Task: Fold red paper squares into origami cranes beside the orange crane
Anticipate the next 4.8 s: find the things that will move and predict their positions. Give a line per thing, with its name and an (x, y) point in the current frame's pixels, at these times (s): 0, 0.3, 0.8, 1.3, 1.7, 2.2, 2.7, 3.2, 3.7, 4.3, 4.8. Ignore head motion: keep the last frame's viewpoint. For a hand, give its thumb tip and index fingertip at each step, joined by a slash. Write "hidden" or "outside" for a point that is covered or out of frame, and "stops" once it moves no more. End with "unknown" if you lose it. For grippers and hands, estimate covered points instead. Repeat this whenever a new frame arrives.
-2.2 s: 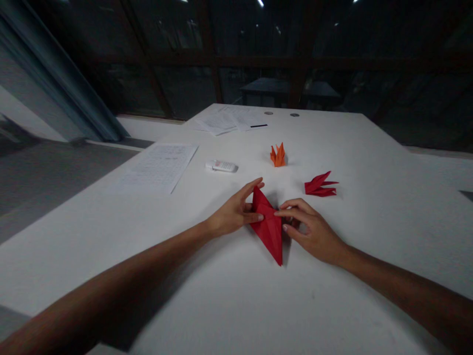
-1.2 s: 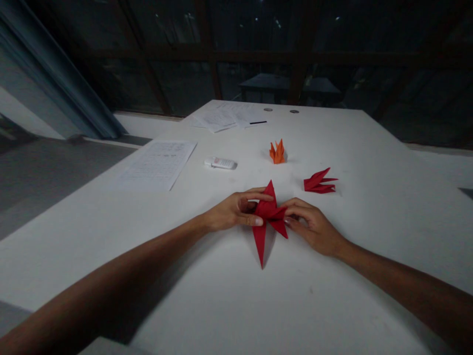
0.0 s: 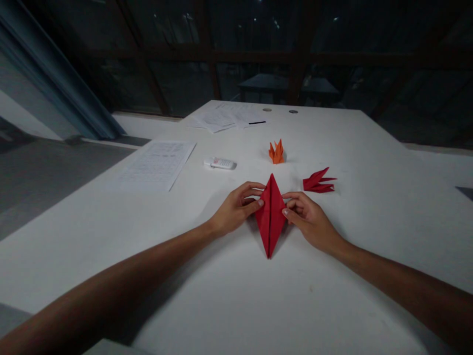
red origami crane: (271, 215) (272, 215) (280, 227) (279, 230) (274, 232) (270, 233) (273, 234) (272, 236) (272, 234) (273, 238) (272, 239)
left hand: (267, 202)/(266, 190) (266, 205)/(262, 179) (269, 217)/(271, 193) (266, 229)/(274, 211) (270, 239)/(271, 224) (265, 240)/(271, 228) (269, 237)/(269, 232) (265, 238)/(270, 233) (268, 243)/(272, 232) (265, 247)/(267, 237) (267, 241)/(270, 240)
right hand: (283, 209)/(281, 199) (284, 210)/(284, 207) (284, 208)/(285, 208) (282, 222)/(280, 211) (281, 230)/(272, 226) (277, 245)/(277, 241) (279, 234)/(275, 231) (277, 237)/(274, 234) (278, 238)/(278, 234) (278, 244)/(278, 239) (278, 240)/(276, 239)

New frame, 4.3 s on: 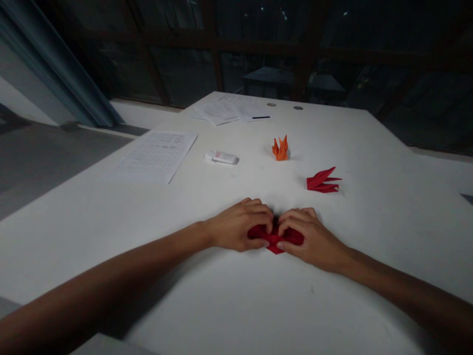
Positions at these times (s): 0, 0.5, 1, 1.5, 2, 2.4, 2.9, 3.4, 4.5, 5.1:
red origami crane: (275, 237) (275, 239) (277, 218) (295, 199) (284, 215) (286, 214) (287, 214) (280, 215) (283, 211) (283, 211)
left hand: (267, 246)/(269, 236) (270, 241)/(273, 239) (266, 211)/(262, 183) (260, 193)/(245, 188) (283, 215)/(271, 205) (276, 212)/(275, 211) (275, 212)/(277, 191) (273, 210)/(275, 206) (284, 215)/(277, 217) (282, 211)/(274, 204)
right hand: (279, 243)/(281, 238) (280, 240)/(278, 239) (289, 217)/(287, 218) (300, 203)/(298, 198) (288, 219)/(288, 216) (288, 217)/(288, 212) (288, 217)/(288, 214) (285, 222)/(284, 218) (287, 214)/(287, 217) (288, 214)/(290, 214)

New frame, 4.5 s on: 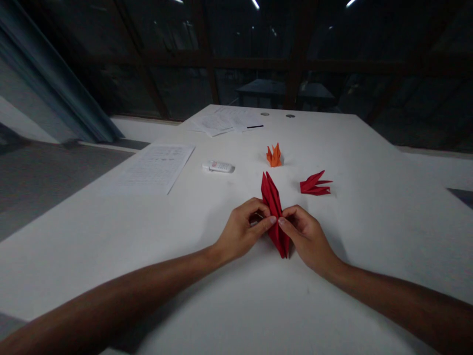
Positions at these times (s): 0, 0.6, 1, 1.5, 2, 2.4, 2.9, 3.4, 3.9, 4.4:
red origami crane: (276, 215) (275, 215) (275, 217) (276, 219) (277, 217) (274, 219) (273, 222) (271, 228) (270, 228) (275, 218)
left hand: (276, 218)/(270, 221) (275, 215)/(267, 209) (273, 215)/(264, 212) (271, 221)/(272, 210) (269, 214)/(271, 215) (267, 214)/(269, 205) (268, 216)/(268, 192) (271, 215)/(270, 194) (271, 213)/(269, 193) (278, 232)/(275, 199)
right hand: (279, 218)/(280, 220) (280, 217)/(282, 217) (281, 218)/(284, 215) (286, 218)/(278, 211) (284, 222)/(278, 212) (281, 219)/(280, 217) (279, 217)/(277, 199) (279, 217)/(285, 226) (279, 220)/(279, 208) (280, 225)/(276, 212)

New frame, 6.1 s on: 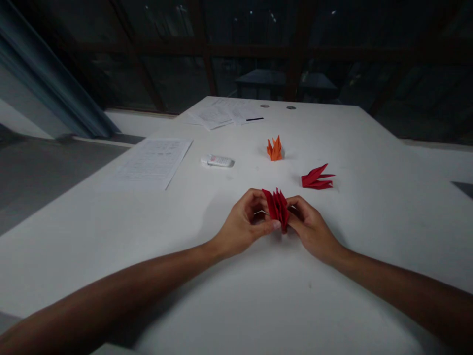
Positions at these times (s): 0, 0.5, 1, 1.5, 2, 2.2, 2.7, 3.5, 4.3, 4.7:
red origami crane: (278, 209) (283, 226) (282, 227) (278, 228) (274, 230) (272, 215) (274, 203) (275, 206) (273, 211) (275, 217)
left hand: (282, 226)/(273, 204) (272, 229)/(280, 209) (271, 224)/(284, 214) (267, 226)/(279, 219) (268, 229)/(282, 213) (270, 219)/(272, 215) (278, 217)/(273, 202) (275, 210)/(276, 212) (278, 215)/(274, 205) (279, 218)/(274, 205)
right hand: (280, 213)/(283, 212) (290, 215)/(287, 213) (288, 218)/(284, 212) (287, 223)/(286, 219) (287, 223)/(285, 221) (287, 220)/(287, 214) (278, 221)/(282, 218) (283, 218)/(282, 200) (283, 224)/(281, 204) (280, 222)/(282, 214)

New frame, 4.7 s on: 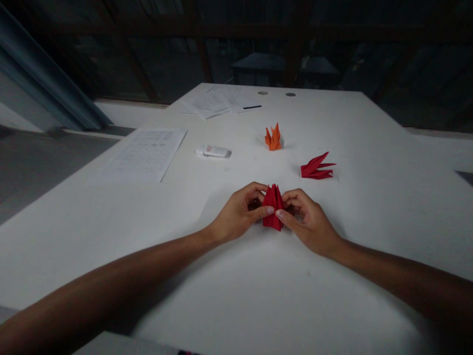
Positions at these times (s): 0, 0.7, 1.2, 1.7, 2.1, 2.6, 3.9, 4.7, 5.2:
red origami crane: (273, 208) (270, 201) (275, 202) (275, 208) (264, 188) (261, 190) (261, 205) stops
left hand: (277, 209)/(272, 196) (268, 199)/(264, 193) (272, 201)/(268, 194) (274, 208)/(273, 197) (248, 182)/(243, 168) (243, 180)/(238, 169) (249, 191)/(248, 176) (267, 205)/(268, 203) (269, 206)/(269, 204)
right hand: (278, 213)/(280, 204) (280, 210)/(274, 208) (281, 212)/(280, 208) (281, 212)/(280, 203) (288, 196)/(292, 198) (286, 199)/(290, 193) (284, 198)/(281, 192) (281, 207)/(273, 206) (281, 209)/(269, 205)

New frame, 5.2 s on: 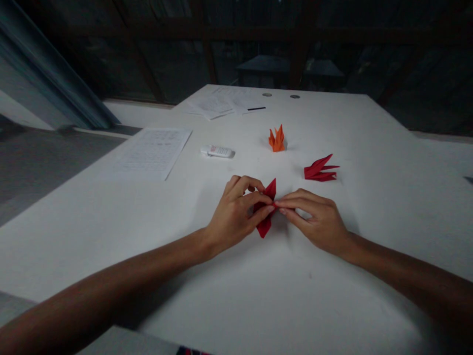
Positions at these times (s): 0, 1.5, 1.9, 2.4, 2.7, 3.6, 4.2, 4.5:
red origami crane: (267, 208) (269, 221) (270, 217) (274, 211) (272, 204) (273, 219) (271, 200) (273, 201)
left hand: (272, 206)/(272, 204) (274, 215)/(279, 214) (274, 209)/(277, 209) (266, 205)/(269, 186) (265, 198)/(265, 183) (270, 206)/(268, 201) (269, 193)/(265, 188) (271, 200)/(267, 190)
right hand: (284, 209)/(272, 205) (284, 216)/(279, 211) (278, 214)/(278, 207) (283, 209)/(282, 210) (285, 205)/(284, 200) (283, 204)/(288, 218) (280, 206)/(277, 199) (281, 206)/(280, 203)

